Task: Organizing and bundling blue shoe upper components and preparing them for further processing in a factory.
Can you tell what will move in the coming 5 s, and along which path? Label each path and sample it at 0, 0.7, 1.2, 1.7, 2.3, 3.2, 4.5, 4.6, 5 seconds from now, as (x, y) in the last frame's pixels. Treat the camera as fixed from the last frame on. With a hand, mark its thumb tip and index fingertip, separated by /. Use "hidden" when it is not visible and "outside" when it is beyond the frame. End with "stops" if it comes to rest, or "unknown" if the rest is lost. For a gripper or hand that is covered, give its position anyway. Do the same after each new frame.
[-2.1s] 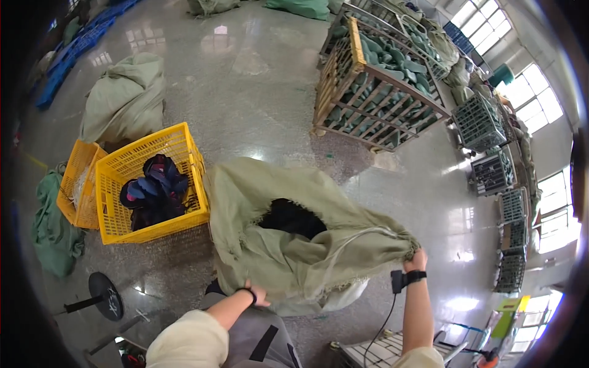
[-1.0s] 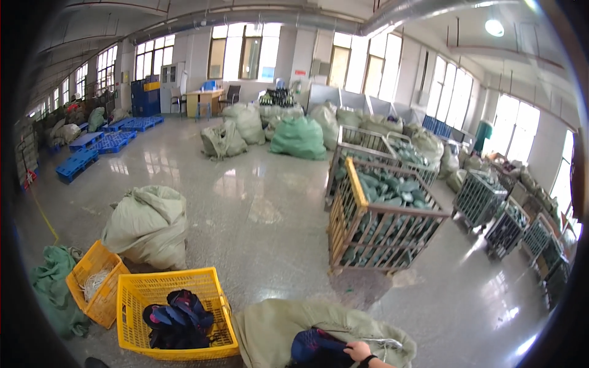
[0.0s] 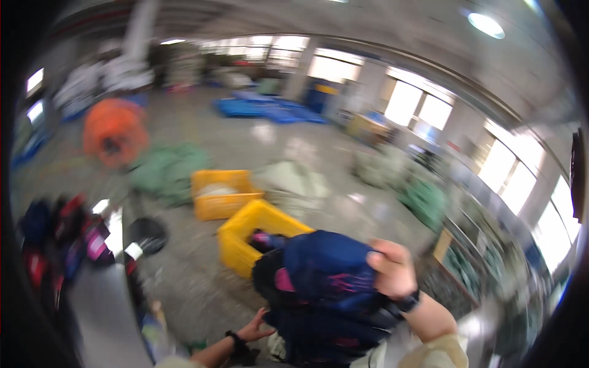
bundle of blue shoe uppers: (327, 294) (63, 256) (94, 343) (84, 321) (90, 331) (77, 320) (79, 312) (77, 314) (83, 319)
left hand: (274, 333)/(262, 307) (102, 328)/(92, 325) (153, 364)/outside (156, 337)/(146, 338) (109, 364)/outside unknown
right hand: (368, 256)/(369, 261) (65, 128)/(56, 131) (82, 295)/(77, 293) (121, 297)/(106, 305) (93, 333)/(93, 316) (107, 327)/(105, 333) (65, 304)/(63, 308) (65, 308)/(66, 320) (76, 333)/(76, 333)

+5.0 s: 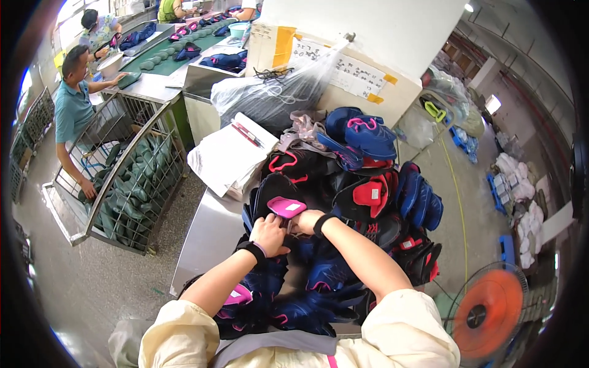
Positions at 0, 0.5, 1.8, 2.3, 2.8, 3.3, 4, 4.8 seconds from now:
bundle of blue shoe uppers: (299, 267) (301, 268) (295, 267) (288, 278) (325, 276) stops
smaller stack of blue shoe uppers: hidden hidden hidden hidden (255, 260) (255, 260) (255, 260) (253, 245)
white tie string: (288, 224) (299, 226) (306, 237) (282, 218) (346, 184) (328, 195) (239, 242) hidden
left hand: (289, 250)/(282, 230) (288, 242)/(282, 232) (283, 239)/(275, 233) (284, 221)/(282, 218) (263, 185)/(259, 199) (263, 185)/(271, 190) (262, 226)/(261, 214) (263, 324)/(274, 304)
right hand: (289, 233)/(291, 227) (312, 219)/(308, 218) (352, 232)/(358, 245) (286, 237)/(288, 220) (355, 200)/(359, 206) (324, 190)/(335, 169) (242, 267)/(258, 281) (311, 338)/(319, 319)

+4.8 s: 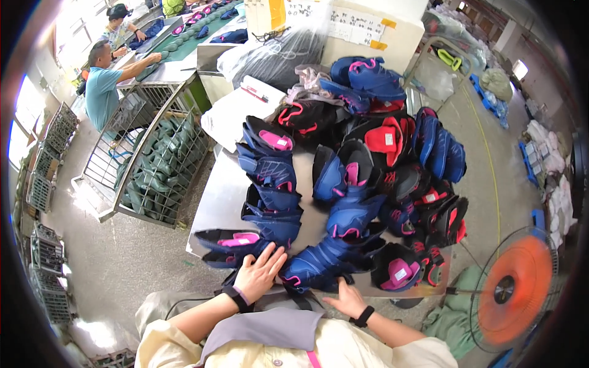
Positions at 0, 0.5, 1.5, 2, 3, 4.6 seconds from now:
bundle of blue shoe uppers: (345, 225) (348, 231) (345, 230) (342, 242) (122, 145) (231, 46)
left hand: (272, 278)/(283, 256) (238, 263)/(241, 259) (334, 192)/(319, 156) (364, 211)/(352, 201) (106, 140)/(114, 132) (227, 33)/(230, 30)
right hand: (323, 297)/(334, 277) (345, 284)/(354, 281) (330, 285)/(336, 277) (335, 279)/(353, 277) (109, 174)/(126, 142) (214, 30)/(223, 26)

